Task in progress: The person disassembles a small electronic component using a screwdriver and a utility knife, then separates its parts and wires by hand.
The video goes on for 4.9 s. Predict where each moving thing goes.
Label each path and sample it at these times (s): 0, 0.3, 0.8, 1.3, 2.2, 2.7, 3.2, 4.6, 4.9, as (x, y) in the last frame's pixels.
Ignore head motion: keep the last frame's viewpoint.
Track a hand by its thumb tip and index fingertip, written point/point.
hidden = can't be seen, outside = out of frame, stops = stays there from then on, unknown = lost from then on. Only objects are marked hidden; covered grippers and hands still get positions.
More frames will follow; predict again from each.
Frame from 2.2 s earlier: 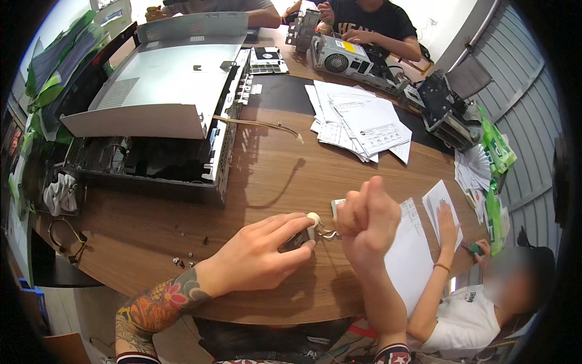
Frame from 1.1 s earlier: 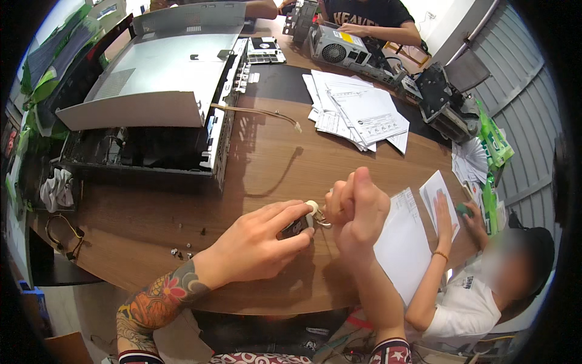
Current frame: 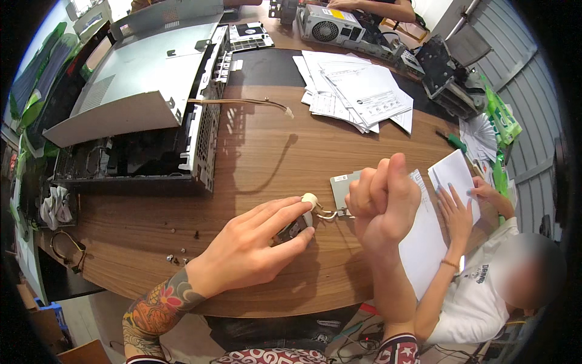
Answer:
gray projector lamp with wired metal plate: (296, 223) (297, 223) (295, 222) (287, 215) (285, 217) (274, 200) (267, 186) (263, 179) (275, 179)
yellow and red screwdriver: hidden hidden hidden (400, 181) (334, 185) (358, 178) (342, 191) (338, 181) (383, 176)
left hand: (289, 246)/(308, 233) (289, 246)/(308, 231) (287, 246)/(306, 231) (286, 241)/(295, 208) (290, 240)/(296, 199) (276, 227)/(280, 184) (265, 209)/(267, 167) (237, 200)/(260, 156) (249, 199)/(259, 160)
right hand: (399, 154)/(381, 210) (401, 155)/(382, 211) (417, 156)/(396, 206) (423, 150)/(388, 191) (301, 187)/(320, 194) (318, 174)/(330, 185) (305, 185)/(322, 185) (308, 173)/(324, 177) (335, 166)/(341, 178)

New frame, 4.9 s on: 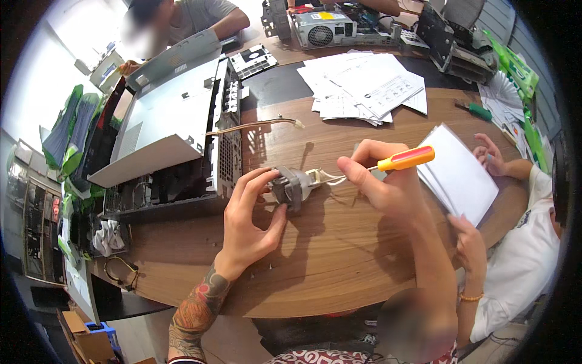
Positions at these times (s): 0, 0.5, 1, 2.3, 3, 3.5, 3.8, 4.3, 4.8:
yellow and red screwdriver: (389, 164) (365, 184) (353, 195) (352, 195) (350, 195) (352, 176) (350, 185) stops
left hand: (275, 208)/(276, 172) (294, 212)/(283, 177) (280, 211)/(283, 180) (283, 209)/(280, 196) stops
right hand: (338, 164)/(350, 175) (319, 188)/(335, 191) (309, 199)/(326, 196) (308, 198)/(322, 200) (308, 198)/(321, 199) (309, 189)/(319, 192) (304, 195)/(319, 198) (302, 196)/(319, 198) (305, 192)/(322, 200)

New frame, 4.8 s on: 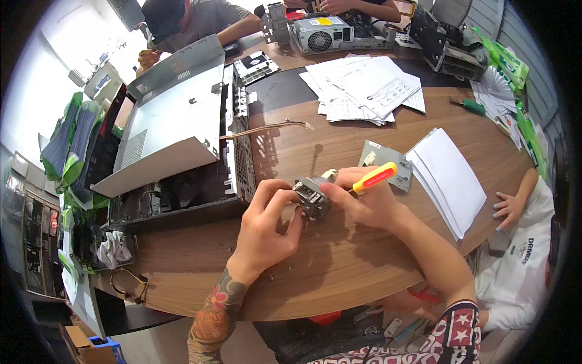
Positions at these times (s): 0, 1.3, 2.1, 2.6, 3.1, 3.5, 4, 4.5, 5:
gray projector lamp with wired metal plate: (313, 195) (298, 201) (308, 198) (308, 197) (314, 192) (314, 193) (312, 193) (308, 192) (304, 193)
yellow and red screwdriver: (364, 184) (316, 166) (336, 177) (347, 180) (361, 168) (380, 167) (382, 154) (378, 161) (374, 170)
left hand: (296, 210)/(297, 197) (290, 208)/(287, 198) (291, 208)/(290, 197) (297, 212)/(295, 198) (309, 215)/(294, 181) (307, 215)/(298, 182) (304, 216)/(296, 182) (291, 209)/(291, 179) (288, 208)/(287, 177)
right hand: (321, 191)/(336, 198) (311, 190)/(331, 194) (324, 185)/(324, 178) (323, 187)/(345, 191) (336, 170)/(352, 178) (346, 157)/(351, 177) (352, 145)/(346, 175) (348, 153)/(345, 178) (344, 158)/(341, 184)

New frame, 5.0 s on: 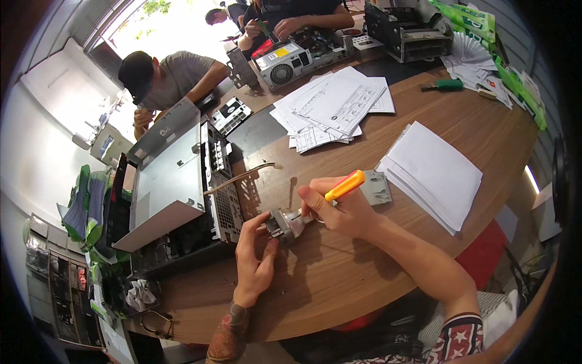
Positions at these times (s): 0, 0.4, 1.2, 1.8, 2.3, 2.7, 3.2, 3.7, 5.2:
yellow and red screwdriver: (335, 193) (340, 190) (340, 193) (347, 186) (355, 177) (349, 182) (349, 183) (338, 201) (324, 213)
left hand: (275, 240)/(268, 214) (279, 239)/(266, 216) (281, 236)/(265, 216) (278, 240)/(269, 218) (280, 241)/(269, 218) (282, 241)/(269, 218) (282, 241)/(267, 218) (283, 241)/(268, 220) (293, 249)/(272, 223)
right hand: (300, 191)/(308, 212) (303, 190)/(311, 212) (303, 194)/(312, 216) (311, 184)/(319, 208) (321, 171)/(323, 200) (315, 178)/(320, 207) (313, 181)/(317, 210) (299, 207)/(307, 227) (288, 233)/(295, 227)

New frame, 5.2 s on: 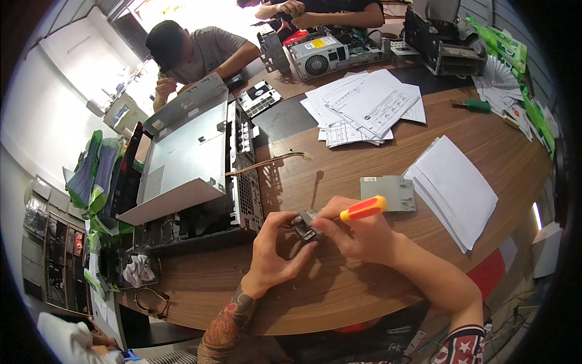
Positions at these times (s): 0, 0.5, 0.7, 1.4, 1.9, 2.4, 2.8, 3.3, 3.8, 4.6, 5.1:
gray projector lamp with wired metal plate: (306, 227) (314, 234) (316, 235) (319, 236) (314, 237) (312, 237) (313, 237) (316, 232) (333, 230) (330, 227) (323, 237)
yellow and red screwdriver: (352, 213) (341, 213) (346, 212) (356, 207) (351, 214) (349, 208) (348, 209) (357, 199) (373, 175) (384, 176) (358, 193)
left hand: (310, 244)/(294, 215) (319, 255)/(307, 223) (319, 257)/(310, 225) (318, 256)/(308, 228) (317, 255)/(309, 228) (313, 251)/(306, 225) (314, 252)/(308, 225) (313, 251)/(306, 226) (323, 255)/(321, 229) (319, 250)/(320, 231) (312, 250)/(313, 231)
right hand: (313, 228)/(321, 223) (314, 231)/(324, 227) (314, 232)/(325, 228) (320, 225)/(330, 223) (319, 229)/(324, 226) (316, 224)/(323, 223) (317, 224)/(324, 224) (323, 218)/(331, 220) (340, 192)/(344, 206) (352, 190)/(352, 205) (319, 219)/(334, 220)

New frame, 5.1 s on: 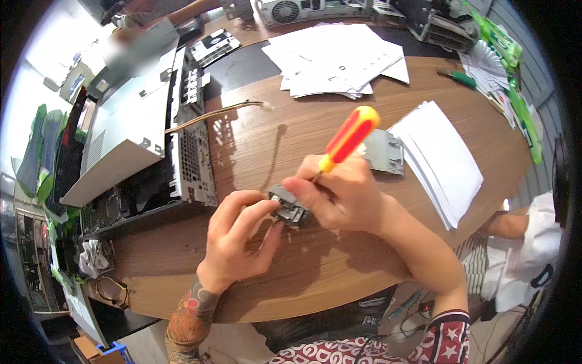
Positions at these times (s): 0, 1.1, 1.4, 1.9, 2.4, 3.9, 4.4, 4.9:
yellow and red screwdriver: (335, 154) (341, 149) (312, 151) (331, 147) (328, 163) (293, 134) (313, 105) (303, 129)
left hand: (275, 223)/(276, 202) (270, 222)/(258, 197) (270, 221)/(262, 196) (271, 220)/(268, 197) stops
right hand: (284, 186)/(303, 187) (287, 178)/(308, 189) (278, 183)/(303, 192) (296, 170)/(322, 181) (298, 181)/(324, 188) (291, 164)/(314, 171) (306, 132)/(318, 146) (291, 155)/(311, 154)

